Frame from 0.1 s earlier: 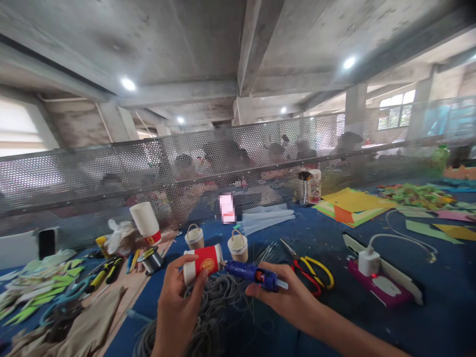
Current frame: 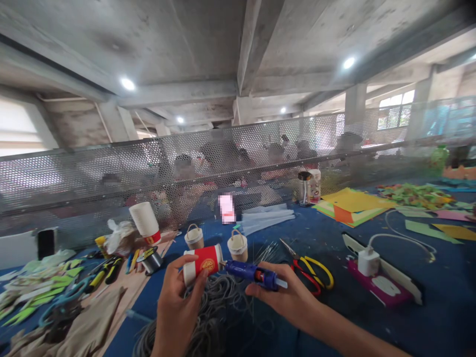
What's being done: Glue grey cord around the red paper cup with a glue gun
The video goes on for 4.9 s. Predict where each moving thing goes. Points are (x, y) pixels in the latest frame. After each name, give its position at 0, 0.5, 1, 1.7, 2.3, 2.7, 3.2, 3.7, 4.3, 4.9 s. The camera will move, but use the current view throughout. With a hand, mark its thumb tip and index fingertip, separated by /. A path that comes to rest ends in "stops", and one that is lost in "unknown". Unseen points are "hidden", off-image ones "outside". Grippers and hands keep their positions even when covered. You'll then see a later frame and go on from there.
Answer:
red and white paper cup: (203, 263) (204, 263) (205, 263) (206, 262) (207, 262) (208, 262) (210, 262) (209, 266) (218, 267) (220, 271)
blue glue gun: (251, 274) (251, 273) (252, 271) (253, 268) (254, 264) (256, 263) (258, 260) (259, 258) (268, 250) (266, 254)
grey cord: (217, 300) (217, 300) (217, 300) (217, 300) (217, 300) (217, 300) (217, 300) (217, 300) (217, 300) (232, 308)
left hand: (207, 269)/(197, 260) (209, 270)/(197, 260) (210, 272)/(198, 262) (210, 274)/(199, 265) (212, 275)/(203, 268) (213, 278)/(206, 272) (214, 282)/(212, 277) (212, 289)/(220, 285) (220, 285)/(216, 279) (225, 283)/(214, 273)

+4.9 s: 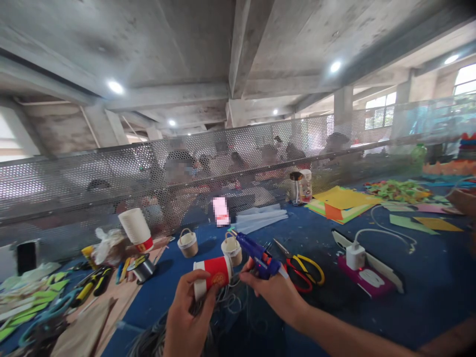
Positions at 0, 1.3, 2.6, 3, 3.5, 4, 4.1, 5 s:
red and white paper cup: (213, 275) (224, 290) (222, 290) (221, 288) (221, 280) (220, 283) (218, 285) (223, 293)
blue glue gun: (258, 255) (257, 255) (255, 254) (255, 254) (257, 251) (252, 259) (247, 268) (259, 251)
grey cord: (222, 309) (159, 333) stops
left hand: (218, 286)/(207, 276) (227, 291)/(217, 283) (221, 291)/(208, 282) (218, 289)/(206, 281) (222, 287)/(210, 266) (225, 284)/(212, 260) (219, 279)/(212, 259) (220, 283)/(214, 265)
right hand: (240, 275)/(246, 273) (246, 271)/(249, 265) (246, 271)/(250, 265) (244, 271)/(250, 263) (242, 270)/(247, 269) (238, 282)/(245, 277) (240, 286)/(244, 280) (243, 272)/(248, 268)

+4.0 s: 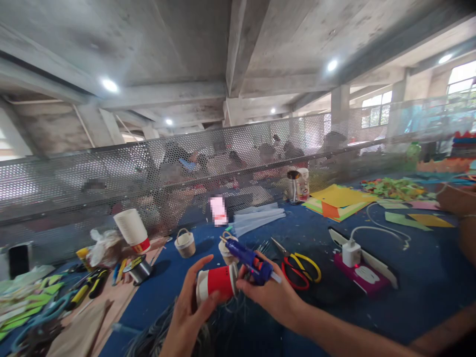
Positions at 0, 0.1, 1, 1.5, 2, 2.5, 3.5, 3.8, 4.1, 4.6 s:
red and white paper cup: (217, 284) (215, 285) (220, 293) (220, 294) (225, 302) (222, 299) (220, 302) stops
blue glue gun: (249, 259) (245, 268) (256, 250) (252, 257) (252, 257) (256, 251) (255, 252) (253, 253) (251, 254) (249, 256)
left hand: (222, 284)/(209, 260) (216, 279)/(209, 259) (217, 283)/(211, 265) (216, 285)/(211, 268) (223, 295)/(218, 275) (220, 289)/(217, 274) (221, 292)/(214, 280) (221, 295)/(214, 281) (221, 298)/(213, 285) (216, 295)/(209, 283)
right hand: (235, 282)/(242, 277) (237, 286)/(242, 279) (240, 271)/(245, 268) (244, 277)/(247, 260) (248, 272)/(250, 265) (248, 269)/(251, 262) (247, 272)/(249, 258) (245, 273)/(247, 257) (243, 278)/(245, 266) (241, 284)/(240, 276)

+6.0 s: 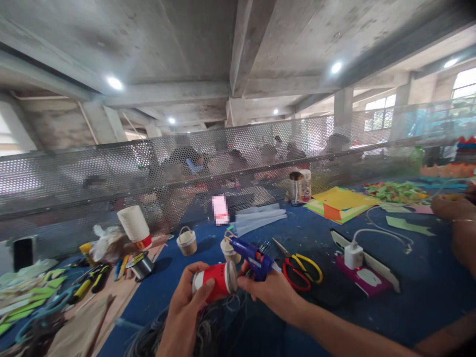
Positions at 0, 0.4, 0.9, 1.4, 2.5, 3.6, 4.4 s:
red and white paper cup: (215, 282) (217, 282) (217, 280) (218, 284) (201, 277) (193, 272) (195, 271)
blue glue gun: (251, 256) (252, 256) (252, 256) (248, 270) (251, 261) (243, 276) (244, 275)
grey cord: (153, 334) (159, 330) (159, 331) (159, 335) (209, 311) (217, 300) (217, 300)
left hand: (215, 274)/(207, 267) (220, 279)/(210, 271) (220, 278)/(212, 269) (221, 267)/(213, 253) (210, 272)/(197, 258) (203, 269)/(189, 259) (203, 270)/(192, 261)
right hand: (236, 280)/(242, 274) (238, 282)/(241, 276) (236, 280)/(242, 275) (241, 290)/(245, 280) (238, 282)/(243, 280) (239, 299)/(243, 290) (238, 296)/(243, 289)

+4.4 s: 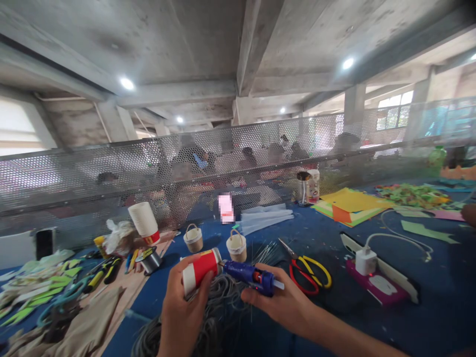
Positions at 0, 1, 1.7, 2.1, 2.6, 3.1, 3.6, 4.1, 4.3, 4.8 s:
red and white paper cup: (202, 269) (203, 268) (204, 268) (203, 268) (205, 269) (203, 268) (201, 267) (199, 266) (199, 266) (213, 272)
blue glue gun: (250, 275) (252, 271) (254, 268) (255, 266) (255, 264) (254, 267) (252, 269) (251, 271) (250, 271) (262, 261)
grey cord: (217, 301) (217, 301) (217, 301) (217, 301) (217, 301) (217, 301) (217, 301) (217, 301) (217, 301) (231, 306)
left hand: (210, 268)/(198, 258) (213, 274)/(202, 262) (216, 282)/(209, 268) (216, 285)/(214, 271) (217, 286)/(218, 275) (216, 283)/(209, 269) (213, 279)/(205, 267) (209, 273)/(199, 263) (209, 272)/(198, 261) (219, 278)/(209, 266)
right hand: (244, 296)/(249, 289) (245, 290)/(250, 287) (245, 286)/(257, 288) (246, 283)/(261, 290) (247, 283)/(261, 290) (245, 286)/(258, 292) (244, 289)/(259, 294) (243, 291)/(249, 296) (243, 290)/(254, 297) (244, 283)/(250, 275)

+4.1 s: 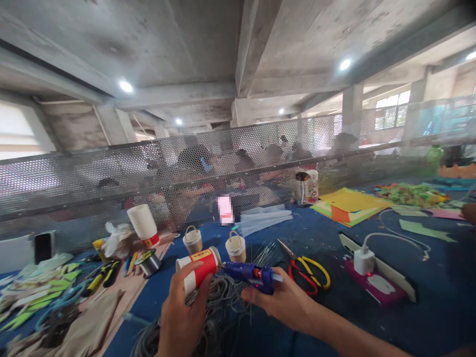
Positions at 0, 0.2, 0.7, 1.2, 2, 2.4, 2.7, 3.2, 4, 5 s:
red and white paper cup: (198, 268) (198, 268) (212, 274) (222, 283) (230, 296) (229, 296) (229, 296) (228, 296) (232, 301) (230, 294)
blue glue gun: (249, 273) (249, 273) (261, 262) (264, 256) (264, 254) stops
grey cord: (219, 301) (219, 301) (226, 307) (165, 328) (167, 326) (167, 326) (165, 327) (163, 327) (169, 322) (167, 326)
left hand: (208, 275)/(197, 265) (208, 274)/(197, 263) (218, 280)/(207, 268) (231, 283)/(217, 270) (237, 293)/(224, 280) (236, 295)/(224, 283) (233, 296)/(223, 285) (230, 300)/(221, 287) (232, 302)/(229, 281) (228, 285)/(222, 269)
right hand: (242, 293)/(248, 297) (241, 292)/(252, 299) (242, 284)/(248, 276) (247, 273)/(252, 270) (247, 272)/(254, 270) (248, 273)/(254, 274) (248, 274)/(253, 274) (249, 276)/(254, 275) (247, 280)/(253, 277) (248, 276)/(253, 274)

